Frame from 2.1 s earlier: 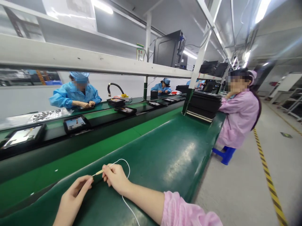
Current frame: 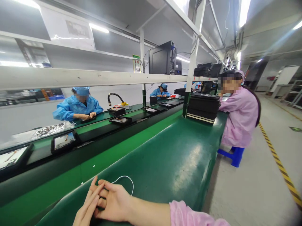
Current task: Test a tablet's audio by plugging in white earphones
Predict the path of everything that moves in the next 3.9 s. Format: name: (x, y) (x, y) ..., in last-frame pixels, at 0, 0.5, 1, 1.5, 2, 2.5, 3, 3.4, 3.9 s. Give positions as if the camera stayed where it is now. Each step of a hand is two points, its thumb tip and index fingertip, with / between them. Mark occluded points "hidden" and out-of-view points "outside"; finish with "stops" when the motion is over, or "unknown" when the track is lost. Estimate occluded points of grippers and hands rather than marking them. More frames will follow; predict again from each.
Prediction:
white earphones with gold plug: (119, 178) (120, 176) (121, 174) (119, 176) (119, 174) (119, 173) (120, 171) (117, 177) (115, 179)
left hand: (100, 197)/(103, 186) (100, 197)/(106, 186) (94, 195)/(96, 188) (94, 193)/(93, 189) (96, 193)/(94, 191) (95, 194)/(94, 193) (95, 192)/(94, 193) (98, 190)/(99, 196) (98, 193)/(104, 189)
right hand: (102, 185)/(99, 184) (102, 184)/(100, 188) (103, 182)/(101, 185) (102, 182)/(98, 198) (101, 187)/(102, 187) (101, 185)/(103, 187) (103, 181)/(104, 184) (97, 191)/(106, 192) (100, 189)/(110, 185)

